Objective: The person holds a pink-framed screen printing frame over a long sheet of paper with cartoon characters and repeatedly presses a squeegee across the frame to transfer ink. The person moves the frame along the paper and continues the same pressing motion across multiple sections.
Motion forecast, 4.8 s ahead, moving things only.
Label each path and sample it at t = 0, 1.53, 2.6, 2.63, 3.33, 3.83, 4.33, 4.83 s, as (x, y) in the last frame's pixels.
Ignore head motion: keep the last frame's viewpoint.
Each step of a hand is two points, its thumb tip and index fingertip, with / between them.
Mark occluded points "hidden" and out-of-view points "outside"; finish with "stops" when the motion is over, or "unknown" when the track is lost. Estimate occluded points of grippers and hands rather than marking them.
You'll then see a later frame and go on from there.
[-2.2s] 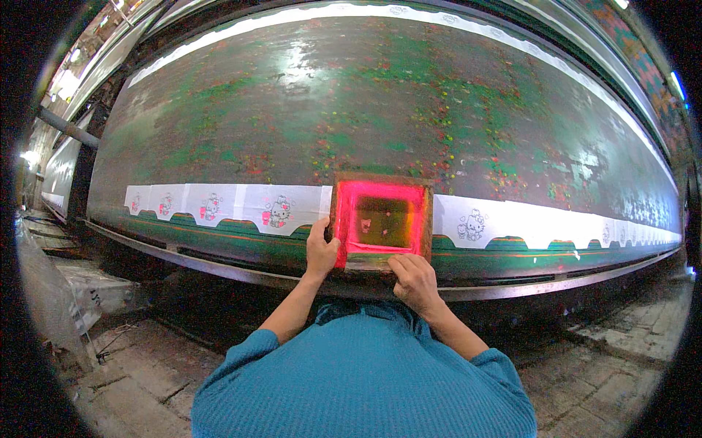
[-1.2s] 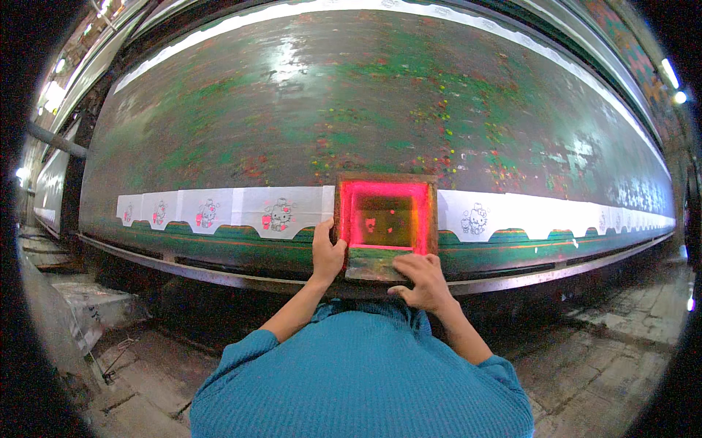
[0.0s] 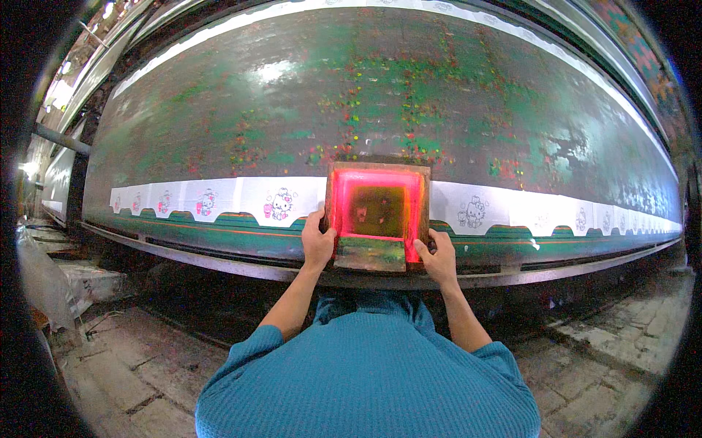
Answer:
wooden screen printing frame with pink ink: (376, 217) (381, 216) (467, 223) (467, 222) (463, 218) stops
ink-stained squeegee: (371, 254) (372, 235) (462, 257) (462, 258) (457, 251) (461, 251) (468, 244) (469, 223)
left hand: (332, 228)/(326, 211) (334, 227)/(330, 211) (423, 238)/(416, 219) (422, 239)/(415, 219) (420, 233)/(412, 213) stops
right hand: (415, 243)/(427, 231) (392, 250)/(388, 237) (500, 243)/(505, 234) (500, 243)/(505, 234) (494, 243)/(503, 229) (498, 243)/(509, 228) (481, 256)/(476, 241) (482, 238)/(481, 222)

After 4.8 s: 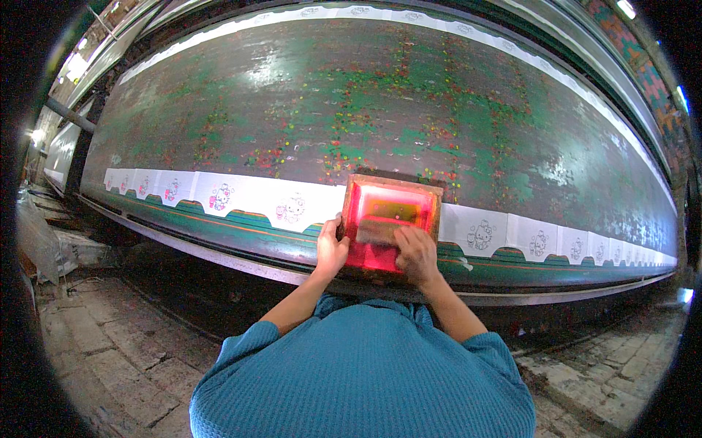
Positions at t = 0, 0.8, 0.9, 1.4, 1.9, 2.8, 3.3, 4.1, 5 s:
wooden screen printing frame with pink ink: (392, 227) (391, 229) (389, 229) (440, 232) (470, 241) stops
ink-stained squeegee: (385, 232) (383, 263) (385, 263) (439, 268) (470, 273) stops
left hand: (343, 237)/(339, 218) (344, 238)/(338, 218) (343, 238)/(339, 219) (393, 243)/(390, 222) (429, 251)/(423, 232) stops
right hand: (401, 249)/(399, 233) (395, 281)/(397, 264) (412, 268)/(422, 253) (475, 263)/(482, 258) (500, 270)/(505, 262) (467, 237)/(486, 202) (463, 231)/(481, 190) (460, 241)/(471, 196) (475, 195)/(481, 186)

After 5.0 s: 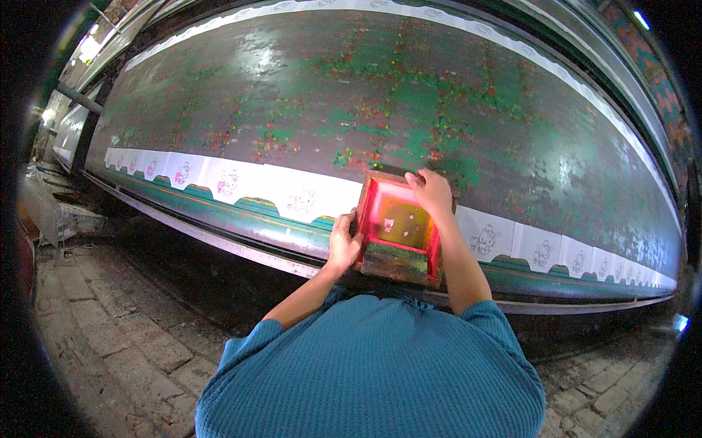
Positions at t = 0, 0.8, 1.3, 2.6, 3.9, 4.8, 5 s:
ink-stained squeegee: (395, 263) (395, 263) (394, 262) (404, 193) (397, 254) (392, 263) (391, 262)
right hand: (407, 179)/(419, 170) (453, 194)/(460, 185) (406, 288)/(399, 266) (419, 208)/(421, 200) (416, 265)/(414, 254) (409, 275)/(422, 257) (436, 253)/(448, 249)

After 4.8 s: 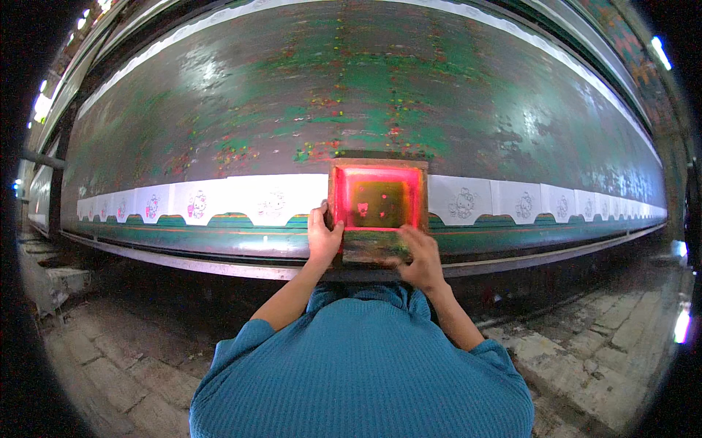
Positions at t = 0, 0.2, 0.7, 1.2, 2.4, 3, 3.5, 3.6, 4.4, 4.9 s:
wooden screen printing frame with pink ink: (380, 211) (376, 211) (451, 206) (453, 211) (454, 211) (453, 212) (475, 210) (492, 209) (511, 213) (511, 213)
ink-stained squeegee: (375, 246) (374, 246) (444, 240) (443, 246) (450, 203) (450, 244) (465, 244) (482, 241) (500, 244) (502, 243)
left hand: (339, 220)/(325, 205) (333, 224)/(324, 205) (410, 219)/(402, 199) (410, 225)/(401, 207) (416, 223)/(408, 203) (415, 225)/(408, 207) (436, 223)/(429, 205) (455, 223)/(450, 205) (481, 224)/(473, 211) (483, 226)/(477, 210)
right hand: (395, 255)/(404, 234) (417, 227)/(428, 220) (484, 223)/(491, 219) (486, 232)/(490, 223) (471, 208)/(468, 199) (461, 257)/(462, 241) (508, 224)/(509, 219) (523, 222)/(523, 218) (536, 226)/(535, 221) (535, 226)/(535, 221)

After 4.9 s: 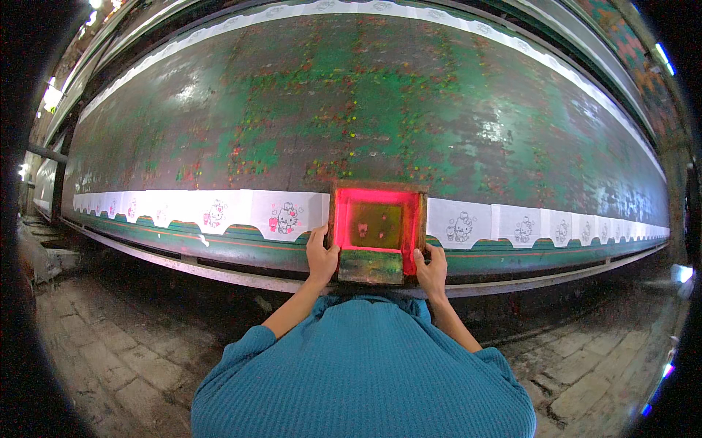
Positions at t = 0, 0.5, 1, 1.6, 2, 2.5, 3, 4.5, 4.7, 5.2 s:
wooden screen printing frame with pink ink: (377, 232) (378, 232) (378, 231) (377, 231) (356, 226) (304, 237) (374, 229) (380, 233) stops
ink-stained squeegee: (371, 266) (371, 267) (371, 267) (371, 265) (351, 262) (300, 273) (367, 264) (374, 269) (374, 230) (374, 245)
left hand: (334, 245)/(327, 226) (334, 244)/(326, 225) (333, 243)/(325, 225) (333, 242)/(327, 223) (311, 238)/(301, 220) (263, 251)/(251, 232) (331, 238)/(321, 222) (335, 244)/(328, 227) stops
right hand: (415, 250)/(425, 244) (426, 245)/(425, 248) (429, 240)/(427, 247) (422, 246)/(423, 244) (399, 245)/(406, 236) (340, 268)/(352, 243) (405, 253)/(420, 240) (392, 276)/(386, 266) (394, 233)/(388, 222) (394, 257)/(387, 244)

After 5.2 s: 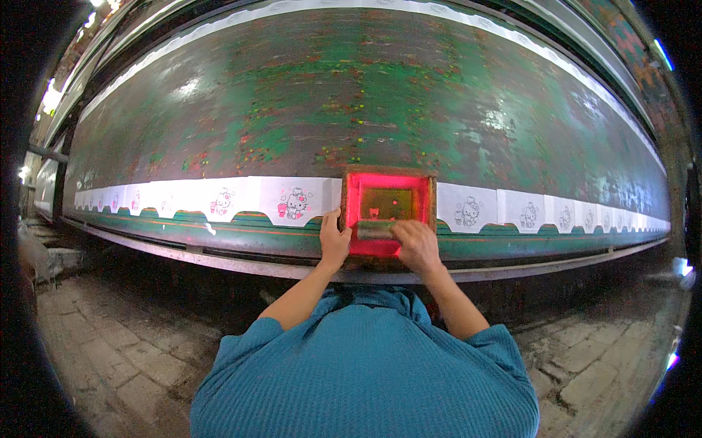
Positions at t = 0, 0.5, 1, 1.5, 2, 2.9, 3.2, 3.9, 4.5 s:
wooden screen printing frame with pink ink: (388, 217) (387, 216) (458, 218) (462, 220) (455, 220) (461, 219) (458, 222) (506, 217) (515, 221)
ink-stained squeegee: (383, 230) (386, 249) (456, 249) (459, 251) (462, 241) (461, 228) (463, 252) (505, 247) (512, 250)
left hand: (345, 227)/(339, 209) (344, 227)/(337, 208) (417, 227)/(410, 210) (416, 228)/(407, 213) (420, 226)/(410, 212) (422, 223)/(414, 213) (423, 225)/(413, 214) (472, 224)/(467, 209) (483, 228)/(477, 214)
right hand: (403, 242)/(396, 228) (430, 235)/(434, 235) (492, 238)/(494, 236) (496, 244)/(504, 231) (475, 251)/(473, 242) (477, 236)/(474, 227) (471, 268)/(471, 252) (534, 235)/(533, 233) (540, 241)/(540, 235)

